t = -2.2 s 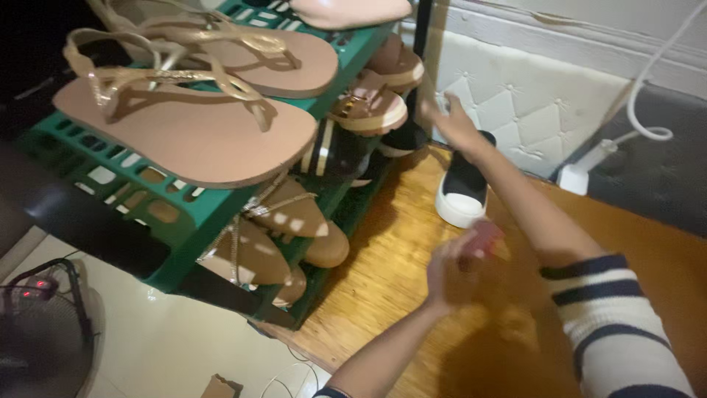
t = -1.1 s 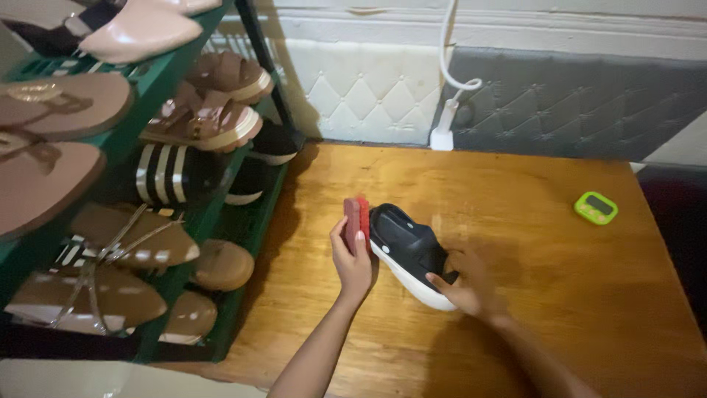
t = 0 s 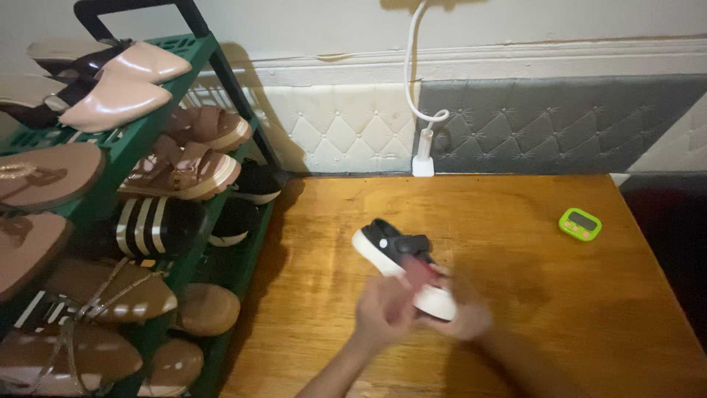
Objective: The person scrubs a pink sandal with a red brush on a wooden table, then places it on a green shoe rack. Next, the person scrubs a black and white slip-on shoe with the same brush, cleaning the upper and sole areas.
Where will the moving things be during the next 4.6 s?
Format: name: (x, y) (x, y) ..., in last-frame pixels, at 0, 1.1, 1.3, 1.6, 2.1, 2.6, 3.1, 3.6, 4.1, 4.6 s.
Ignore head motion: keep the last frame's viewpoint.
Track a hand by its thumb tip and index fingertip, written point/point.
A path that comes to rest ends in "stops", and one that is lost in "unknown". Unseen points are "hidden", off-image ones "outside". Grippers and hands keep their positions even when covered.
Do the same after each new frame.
red scrub brush: (413, 283) (362, 250) (420, 299) (366, 252) (389, 270) (419, 295) (419, 287) (382, 260) (375, 257) (370, 251)
black and white slip-on shoe: (400, 261) (410, 271) (403, 264) (411, 263) (413, 261) (406, 261) (399, 261) (408, 268) (406, 276) (406, 285)
left hand: (408, 299)/(402, 280) (370, 260)/(362, 251) (412, 311)/(414, 293) (369, 267)/(364, 248) (392, 279)/(386, 260) (411, 309)/(414, 288) (410, 300)/(415, 279) (385, 276)/(382, 258) (375, 273)/(370, 249) (372, 266)/(363, 244)
right hand: (425, 306)/(426, 282) (431, 313)/(432, 282) (431, 312)/(433, 278) (434, 303)/(439, 272) (432, 299)/(442, 266) (426, 311)/(431, 275) (424, 316)/(426, 279) (424, 313)/(429, 274) (426, 319)/(427, 278) (431, 329)/(418, 294)

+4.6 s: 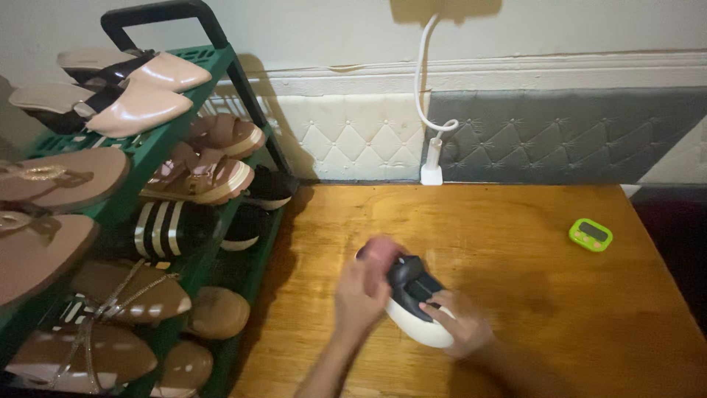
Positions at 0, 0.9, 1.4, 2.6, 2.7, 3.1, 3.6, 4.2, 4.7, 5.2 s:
red scrub brush: (378, 261) (402, 287) (427, 298) (361, 254) (355, 252) (354, 251) (379, 265) (376, 262) (381, 267) (365, 261)
black and white slip-on shoe: (413, 296) (419, 272) (424, 266) (418, 279) (420, 276) (422, 275) (427, 266) (440, 275) stops
left hand: (380, 276)/(371, 254) (402, 306)/(396, 277) (425, 317)/(424, 289) (363, 270)/(355, 251) (359, 267)/(348, 248) (359, 264)/(349, 244) (379, 279)/(370, 258) (377, 278)/(369, 257) (382, 286)/(373, 265) (368, 273)/(358, 256)
right hand: (439, 341)/(425, 305) (440, 313)/(446, 281) (443, 311)/(448, 283) (442, 314)/(446, 286) (447, 316)/(450, 286) (454, 311)/(454, 279) (439, 298)/(447, 255) (417, 278)/(415, 243) (414, 284)/(412, 249) (410, 285)/(410, 249)

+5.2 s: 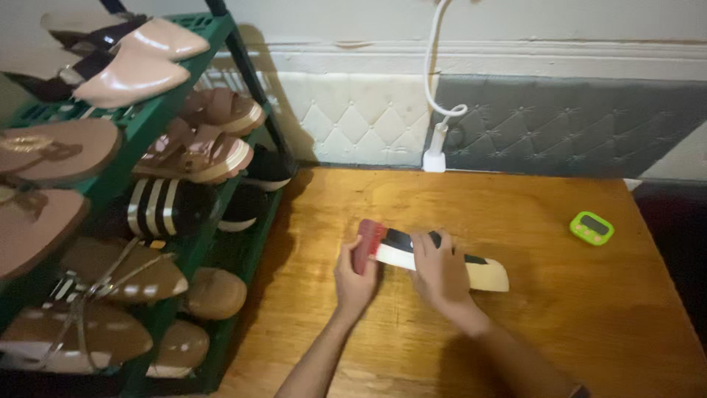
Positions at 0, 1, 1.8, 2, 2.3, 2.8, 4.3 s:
red scrub brush: (368, 244) (394, 257) (374, 261) (365, 266) (406, 291) (418, 276) (416, 279)
black and white slip-on shoe: (440, 260) (443, 263) (425, 251) (415, 252) (413, 245) (425, 233) (434, 259)
left hand: (371, 257)/(361, 239) (396, 271)/(384, 251) (376, 273)/(359, 255) (372, 286)/(351, 266) (404, 309)/(393, 288) (417, 297)/(411, 269) (411, 296)/(413, 272)
right hand: (413, 269)/(414, 233) (414, 270)/(415, 235) (424, 274)/(424, 243) (414, 276)/(428, 252) (407, 283)/(427, 251) (413, 283)/(423, 259) (442, 314)/(455, 287)

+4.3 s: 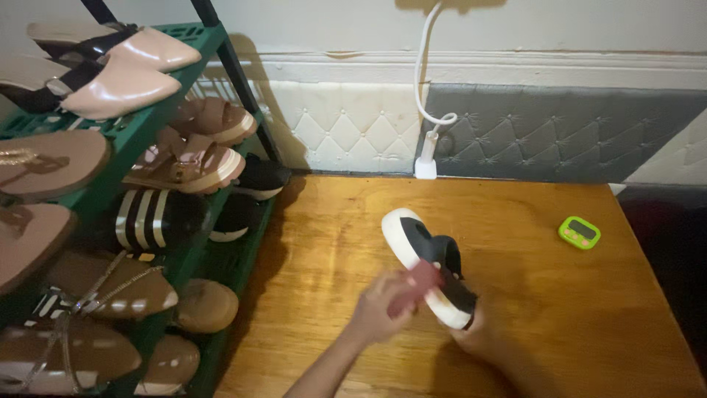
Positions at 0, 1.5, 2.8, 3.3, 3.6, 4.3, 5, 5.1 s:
red scrub brush: (413, 287) (373, 263) (379, 264) (375, 263) (449, 318) (360, 253) (438, 309) (415, 286)
black and white slip-on shoe: (431, 266) (409, 287) (413, 285) (412, 286) (405, 273) (413, 285) (404, 275) (409, 281)
left hand: (409, 305)/(410, 281) (377, 282)/(370, 257) (381, 282)/(378, 263) (376, 280)/(370, 265) (438, 331)/(443, 312) (372, 275)/(364, 260) (431, 325)/(431, 300) (416, 304)/(421, 284)

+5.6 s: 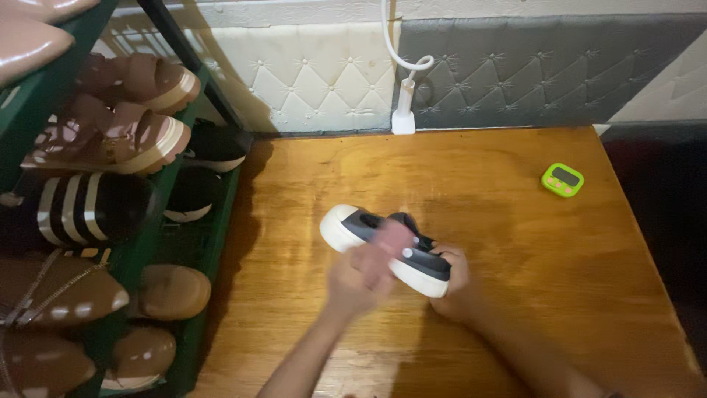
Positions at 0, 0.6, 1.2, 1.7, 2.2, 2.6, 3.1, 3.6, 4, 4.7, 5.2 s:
red scrub brush: (384, 250) (348, 232) (374, 248) (372, 246) (400, 251) (359, 235) (347, 234) (371, 243) (377, 243) (376, 220) (375, 216)
black and white slip-on shoe: (383, 248) (389, 253) (387, 257) (383, 257) (391, 240) (402, 244) (409, 241) (424, 249) stops
left hand: (385, 270)/(379, 250) (358, 254)/(349, 229) (380, 267)/(366, 245) (376, 267)/(365, 245) (394, 273)/(393, 255) (362, 254)/(352, 235) (351, 251)/(339, 229) (377, 263)/(366, 240) (380, 261)/(368, 234) (387, 240)/(377, 222) (390, 237)/(376, 215)
right hand: (420, 277)/(435, 258) (426, 283)/(435, 261) (418, 285)/(430, 267) (419, 290)/(431, 266) (433, 279)/(445, 253) (441, 277)/(451, 252) (453, 271)/(458, 222) (405, 274)/(407, 234) (404, 269)/(408, 238) (404, 269)/(410, 246) (405, 267)/(412, 245)

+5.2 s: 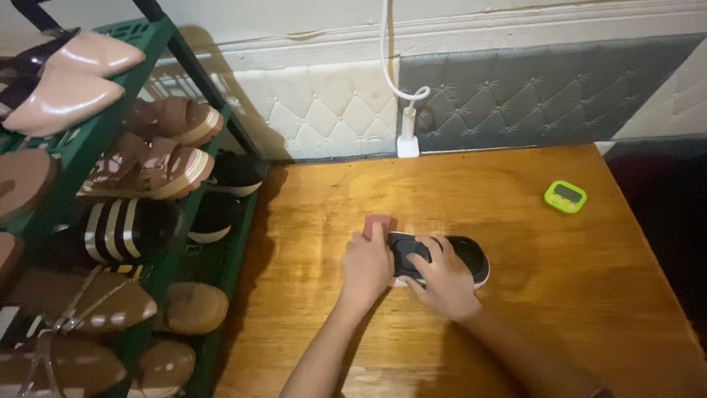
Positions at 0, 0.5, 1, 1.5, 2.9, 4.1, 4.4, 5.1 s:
red scrub brush: (377, 232) (375, 251) (380, 252) (378, 228) (376, 238) (383, 227) (384, 232) (376, 248)
left hand: (391, 252)/(378, 231) (397, 282)/(379, 247) (400, 286)/(382, 249) (390, 250)/(382, 227) (391, 257)/(378, 237) (392, 245)/(381, 228) (394, 255)/(381, 235) (390, 274)/(378, 250)

